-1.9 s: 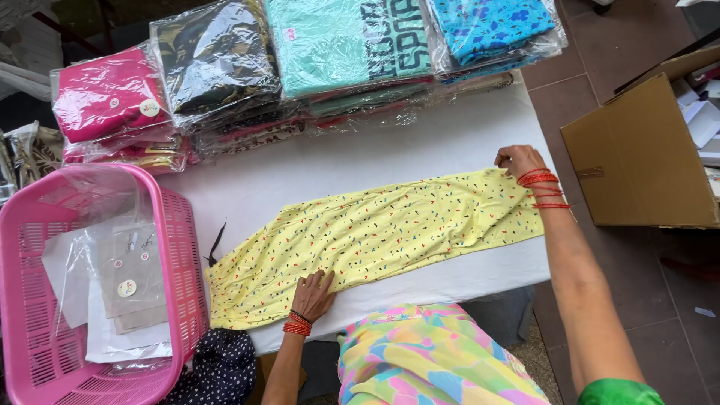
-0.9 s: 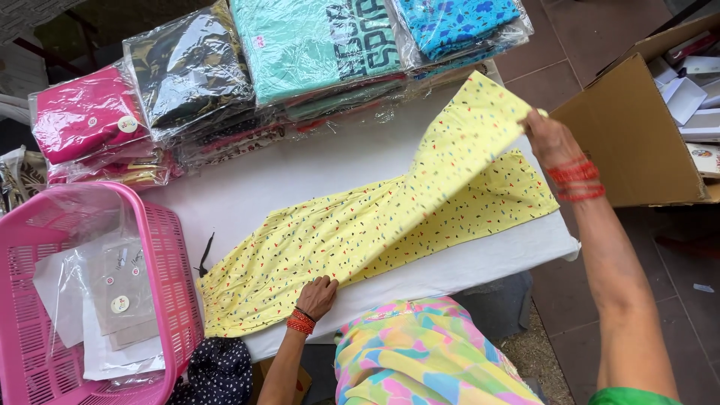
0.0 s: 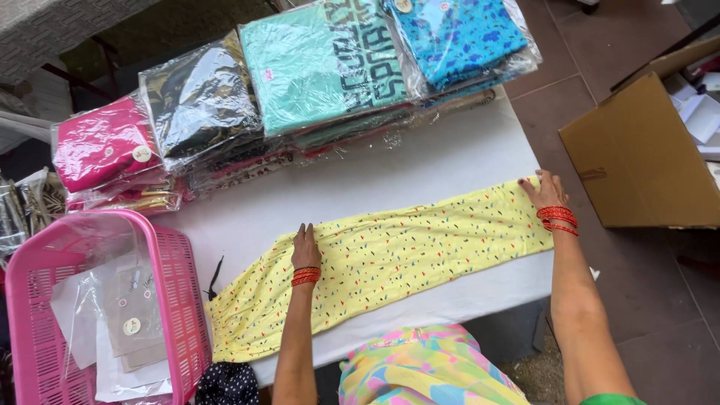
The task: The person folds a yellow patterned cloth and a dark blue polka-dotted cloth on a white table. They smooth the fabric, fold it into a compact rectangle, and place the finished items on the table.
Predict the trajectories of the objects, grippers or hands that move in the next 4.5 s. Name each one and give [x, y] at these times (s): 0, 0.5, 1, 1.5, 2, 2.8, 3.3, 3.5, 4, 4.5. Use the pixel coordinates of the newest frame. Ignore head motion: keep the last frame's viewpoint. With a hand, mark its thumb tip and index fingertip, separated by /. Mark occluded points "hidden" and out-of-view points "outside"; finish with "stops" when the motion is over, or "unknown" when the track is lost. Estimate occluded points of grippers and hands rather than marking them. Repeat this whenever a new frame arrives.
yellow patterned pants: [382, 256] [386, 253] [388, 257] [390, 255] [389, 263] [395, 261] [394, 285] stops
left hand: [310, 242]/[308, 224] [312, 230]/[314, 230] [408, 278]/[399, 252] [306, 277]/[282, 266] [336, 323]/[319, 302] [249, 344]/[234, 351] [251, 344]/[221, 361] [316, 293]/[297, 282] [317, 257]/[309, 239] [363, 283]/[348, 261]
right hand: [523, 183]/[538, 171] [532, 185]/[538, 181] [414, 270]/[410, 240] [534, 182]/[567, 168] [536, 233]/[570, 220] [559, 225]/[573, 224] [581, 256]/[613, 247] [470, 255]/[481, 235] [513, 220]/[528, 196] [448, 272]/[467, 245]

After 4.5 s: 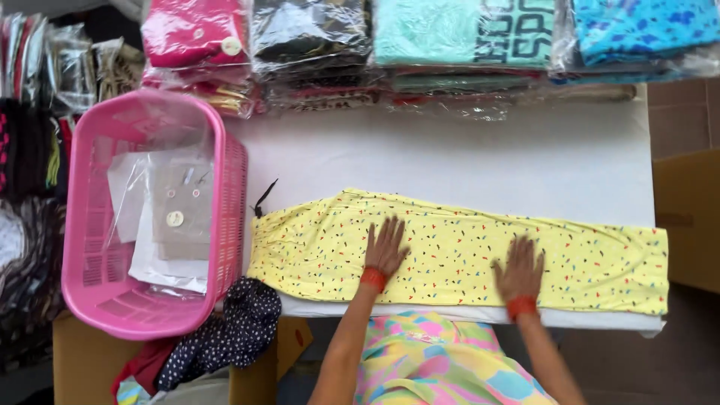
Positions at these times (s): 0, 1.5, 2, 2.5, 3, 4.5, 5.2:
yellow patterned pants: [450, 256] [449, 261] [452, 262] [368, 249] [355, 252] [434, 230] [440, 228]
left hand: [407, 243]/[399, 217] [325, 207]/[315, 197] [294, 227]/[272, 212] [318, 226]/[345, 224] [385, 232]/[390, 234] [359, 223]/[348, 217] [356, 239]/[347, 216]
right hand: [499, 258]/[529, 236] [642, 293]/[664, 303] [651, 287]/[667, 293] [342, 308]/[347, 268] [344, 313]/[340, 280] [486, 259]/[494, 240] [497, 258]/[504, 244]

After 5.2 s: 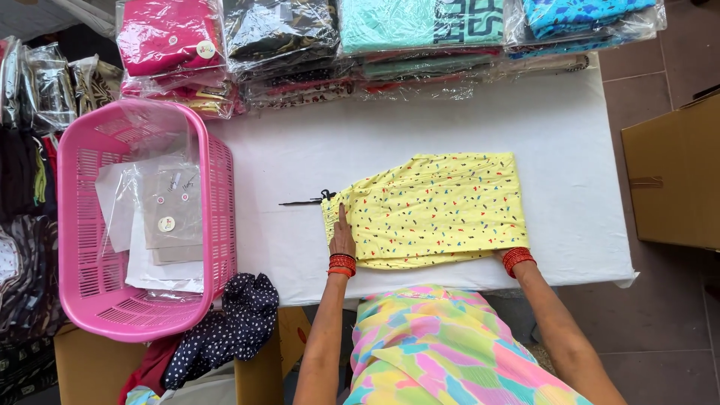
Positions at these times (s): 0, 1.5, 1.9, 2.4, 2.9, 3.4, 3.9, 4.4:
yellow patterned pants: [430, 210] [434, 215] [434, 215] [434, 215] [434, 221] [412, 213] [392, 221] [390, 222]
left hand: [349, 227]/[339, 204] [346, 191]/[333, 175] [430, 220]/[421, 195] [354, 217]/[339, 199] [445, 194]/[433, 176] [397, 225]/[410, 212] [339, 276]/[354, 269] [351, 215]/[334, 208]
right hand: [488, 237]/[493, 224] [507, 162]/[533, 142] [411, 233]/[419, 199] [526, 223]/[562, 209] [521, 227]/[542, 225] [447, 208]/[458, 187] [361, 260]/[358, 237] [428, 278]/[438, 245]

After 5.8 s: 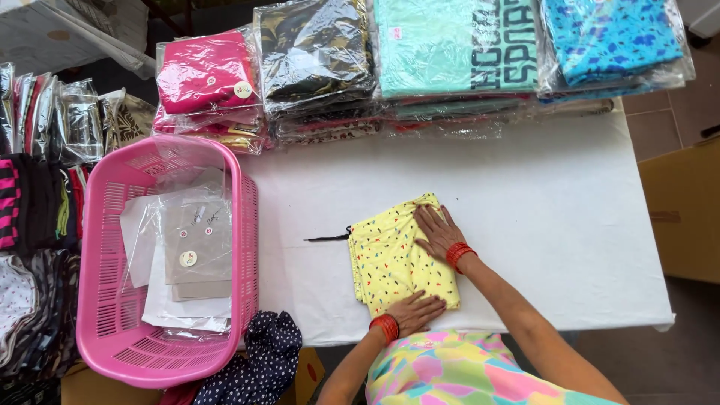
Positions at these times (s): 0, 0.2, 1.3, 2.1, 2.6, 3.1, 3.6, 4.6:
left hand: [432, 331]/[446, 308] [412, 333]/[429, 318] [375, 261]/[360, 260] [390, 262]/[379, 244] [357, 295]/[340, 259] [406, 256]/[398, 230] [366, 227]/[356, 210] [372, 242]/[347, 225]
right hand: [413, 240]/[412, 213] [403, 213]/[412, 184] [421, 298]/[410, 276] [414, 292]/[408, 264] [430, 299]/[440, 265] [402, 241]/[406, 215] [434, 228]/[459, 206] [466, 312]/[473, 286]

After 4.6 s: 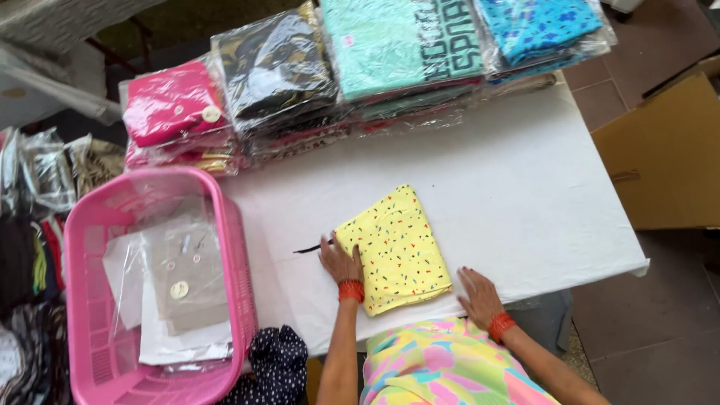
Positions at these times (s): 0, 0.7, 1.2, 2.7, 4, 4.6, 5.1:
yellow patterned pants: [394, 251] [414, 252] [538, 218] [544, 133] stops
dark blue polka-dotted pants: [273, 364] [273, 364] [273, 364] [260, 384] [498, 161] [435, 253] [439, 256]
left hand: [357, 244]/[330, 232] [389, 271]/[377, 264] [509, 247]/[492, 230] [292, 338]/[279, 347] [307, 249]/[308, 235] [344, 267]/[343, 247] [378, 229]/[377, 223]
right hand: [457, 295]/[459, 269] [453, 250]/[456, 239] [583, 207]/[585, 194] [516, 226]/[516, 204] [551, 209]/[550, 212] [577, 230]/[573, 222] [445, 208]/[451, 184]

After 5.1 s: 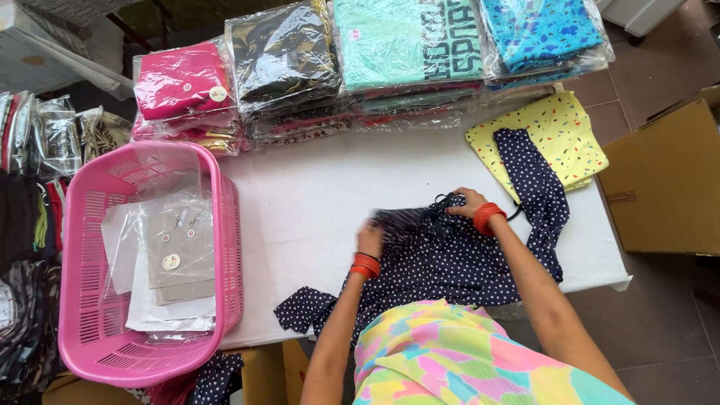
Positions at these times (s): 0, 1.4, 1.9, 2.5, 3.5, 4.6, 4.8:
dark blue polka-dotted pants: [436, 256] [432, 302] [462, 274] [468, 281] [677, 120] [417, 237] [412, 235]
left hand: [380, 225]/[379, 220] [344, 322]/[363, 318] [428, 208]/[504, 165] [496, 221]/[502, 221] outside [297, 246]/[292, 234] [286, 234]/[279, 224]
right hand: [447, 210]/[454, 188] [548, 263]/[521, 276] [473, 202]/[480, 203] [467, 174]/[474, 169] [428, 195]/[441, 149] [472, 245]/[475, 235] [485, 258]/[483, 245]

